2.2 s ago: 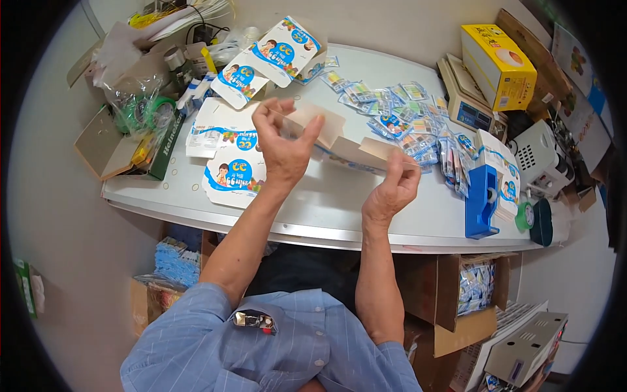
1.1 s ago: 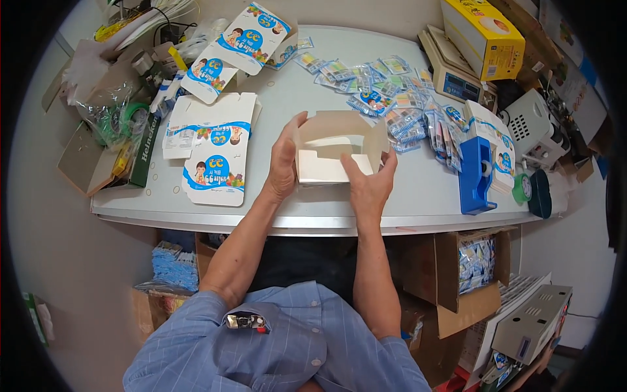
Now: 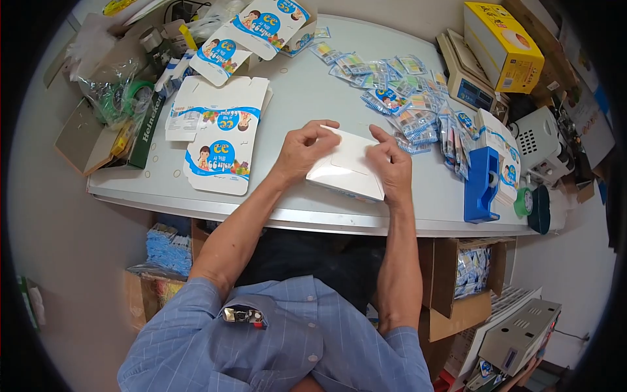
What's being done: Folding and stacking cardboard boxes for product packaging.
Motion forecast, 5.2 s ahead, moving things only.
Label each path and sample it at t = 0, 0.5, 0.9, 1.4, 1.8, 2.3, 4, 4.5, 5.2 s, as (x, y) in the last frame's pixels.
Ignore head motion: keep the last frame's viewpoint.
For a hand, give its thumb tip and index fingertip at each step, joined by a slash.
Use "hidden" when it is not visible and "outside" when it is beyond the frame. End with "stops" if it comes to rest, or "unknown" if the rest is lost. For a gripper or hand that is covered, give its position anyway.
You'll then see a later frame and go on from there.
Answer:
white and blue printed carton: (346, 164) (347, 164) (375, 151) (369, 20) stops
white and blue printed carton: (220, 132) (220, 132) (220, 132) (220, 132) (221, 131) (213, 136) (344, 147) (349, 160) (354, 163)
left hand: (336, 145)/(335, 130) (340, 135)/(334, 133) (359, 135)/(350, 104) (238, 89)/(208, 71) (198, 95)/(167, 98) (189, 95)/(165, 100) (331, 147)/(329, 112) (335, 139)/(336, 124) (347, 144)/(345, 140)
right hand: (366, 155)/(369, 146) (358, 155)/(376, 135) (433, 144)/(423, 135) (347, 152)/(349, 148) (265, 117)/(287, 111) (234, 118)/(268, 102) (366, 130)/(374, 116) (376, 145)/(370, 142) (365, 147)/(376, 135)

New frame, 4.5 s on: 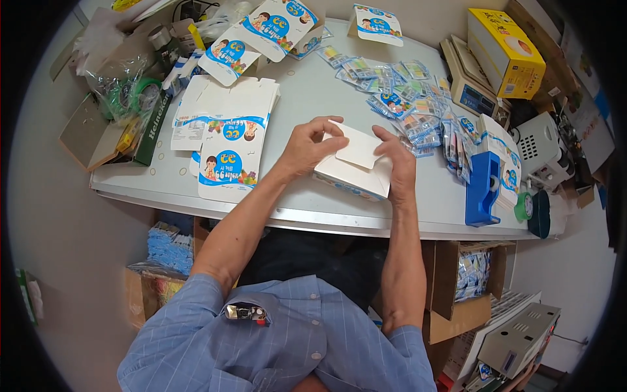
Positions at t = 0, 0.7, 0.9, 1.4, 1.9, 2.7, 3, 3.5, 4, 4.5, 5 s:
white and blue printed carton: (355, 162) (359, 166) (361, 160) (337, 24) stops
white and blue printed carton: (227, 137) (227, 137) (227, 137) (227, 137) (224, 137) (342, 119) (339, 135) (356, 152) (349, 150) (341, 152) (341, 165)
left hand: (342, 142)/(342, 127) (353, 147)/(350, 143) (355, 137)/(352, 129) (225, 29)/(209, 27) (205, 102)/(179, 107) (316, 106)/(266, 90) (311, 116)/(283, 96) (329, 130)/(329, 102) (289, 138)/(316, 102) (327, 154)/(324, 118) (328, 150)/(330, 131)
right hand: (382, 148)/(376, 145) (371, 150)/(381, 138) (409, 140)/(401, 130) (355, 141)/(356, 136) (243, 140)/(269, 123) (420, 128)/(412, 124) (382, 153)/(396, 137) (361, 155)/(399, 147) (361, 169)/(395, 151) (364, 148)/(381, 130) (359, 160)/(365, 155)

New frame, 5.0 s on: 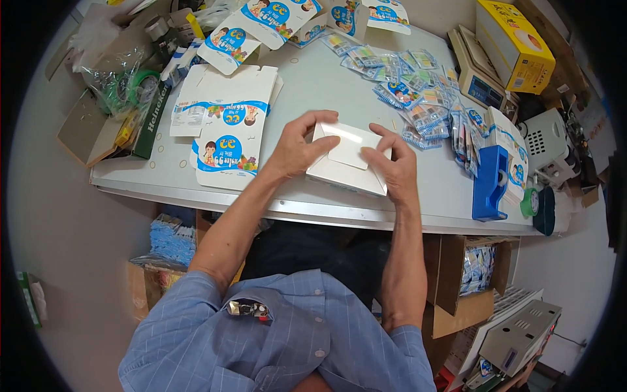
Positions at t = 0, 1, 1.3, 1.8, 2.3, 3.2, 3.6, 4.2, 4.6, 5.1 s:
white and blue printed carton: (349, 158) (349, 169) (359, 161) (380, 135) (372, 43) stops
white and blue printed carton: (226, 124) (226, 124) (226, 124) (226, 124) (226, 124) (244, 122) (338, 131) (353, 139) (345, 152) (346, 162)
left hand: (335, 141)/(337, 121) (341, 138)/(338, 145) (342, 161)/(351, 123) (354, 168)/(351, 122) (236, 39)/(208, 34) (202, 102)/(159, 109) (312, 123)/(266, 98) (314, 133)/(309, 101) (327, 155)/(325, 115) (332, 146)/(330, 126)
right hand: (367, 152)/(373, 146) (379, 142)/(383, 128) (382, 161)/(387, 140) (406, 167)/(420, 149) (383, 162)/(388, 155) (322, 87)/(320, 94) (416, 156)/(422, 129) (354, 144)/(398, 139) (382, 141)/(386, 124) (361, 153)/(367, 149)

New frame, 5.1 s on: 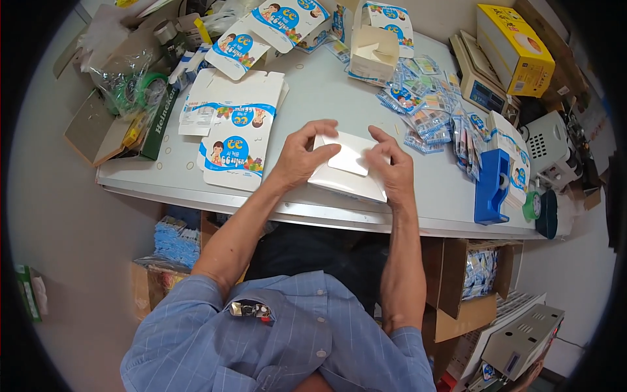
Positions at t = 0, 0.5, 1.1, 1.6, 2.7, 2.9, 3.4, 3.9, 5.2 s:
white and blue printed carton: (349, 166) (351, 168) (420, 52) stops
white and blue printed carton: (233, 127) (233, 127) (233, 127) (239, 127) (371, 143) (365, 158) (353, 167) (353, 182) (395, 7)
left hand: (335, 150)/(334, 130) (341, 137)/(334, 136) outside (217, 89)/(196, 101) (329, 130)/(335, 94) (322, 144)/(328, 112) (341, 168)/(340, 130) (346, 169)/(347, 146) (210, 95)/(190, 106)
right hand: (364, 156)/(369, 153) (393, 139)/(387, 132) (372, 152)/(374, 149) (255, 115)/(276, 105) (385, 147)/(406, 134) (371, 163)/(404, 151) (370, 164)/(386, 137) (371, 183)/(382, 166) (294, 117)/(305, 119)

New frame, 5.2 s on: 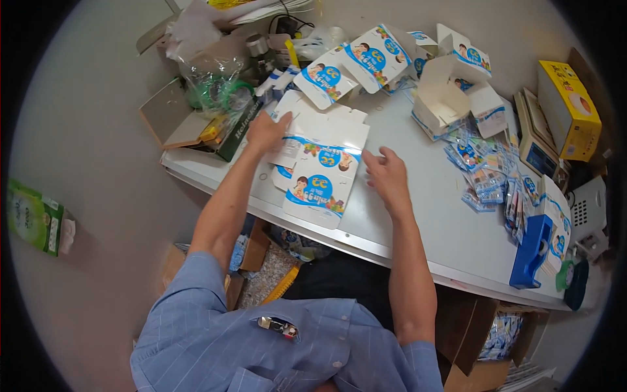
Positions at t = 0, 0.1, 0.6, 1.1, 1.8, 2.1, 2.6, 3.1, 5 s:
white and blue printed carton: (321, 162) (319, 163) (355, 145) (440, 177) (421, 205) (422, 201) (409, 204) (408, 217) (420, 74)
left hand: (289, 116)/(267, 121) (295, 120)/(273, 126) (337, 137)/(256, 98) (417, 163)/(385, 132) (391, 192)/(400, 150) (378, 183)/(401, 158) (399, 201)/(400, 174) (400, 198)/(400, 181) (300, 101)/(278, 100)
right hand: (366, 155)/(374, 158) (343, 151)/(353, 158) (460, 156)/(435, 144) (470, 212)/(475, 197) (428, 208)/(461, 201) (429, 217)/(458, 202) (428, 205)/(445, 185) (420, 216)/(435, 201) (430, 201)/(433, 198)

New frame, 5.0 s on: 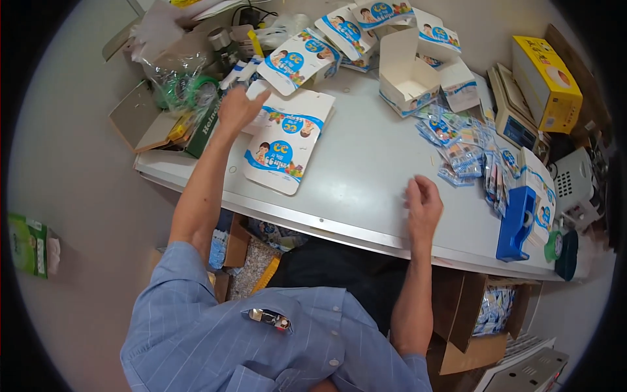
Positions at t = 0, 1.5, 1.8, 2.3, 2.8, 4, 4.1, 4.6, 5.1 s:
white and blue printed carton: (286, 137) (400, 181) (399, 183) (385, 181) (385, 191) (378, 44) stops
white and blue printed carton: hidden (285, 137) (285, 137) (285, 137) (285, 137) (286, 135) (287, 134) (287, 131) (366, 136)
left hand: (269, 90)/(248, 92) (368, 169)/(373, 130) (361, 187)/(359, 133) (372, 185)/(372, 151) (374, 180)/(373, 163) (270, 90)/(247, 92) (269, 98)/(245, 103) (260, 94)/(227, 96) (347, 127)/(300, 93)
right hand: (408, 182)/(411, 179) (402, 180)/(437, 173) (405, 187)/(441, 175) (406, 186)/(422, 166) (405, 188)/(415, 184) (397, 173)/(400, 169) (362, 150)/(368, 148) (318, 124)/(334, 128) (439, 173)/(444, 142)

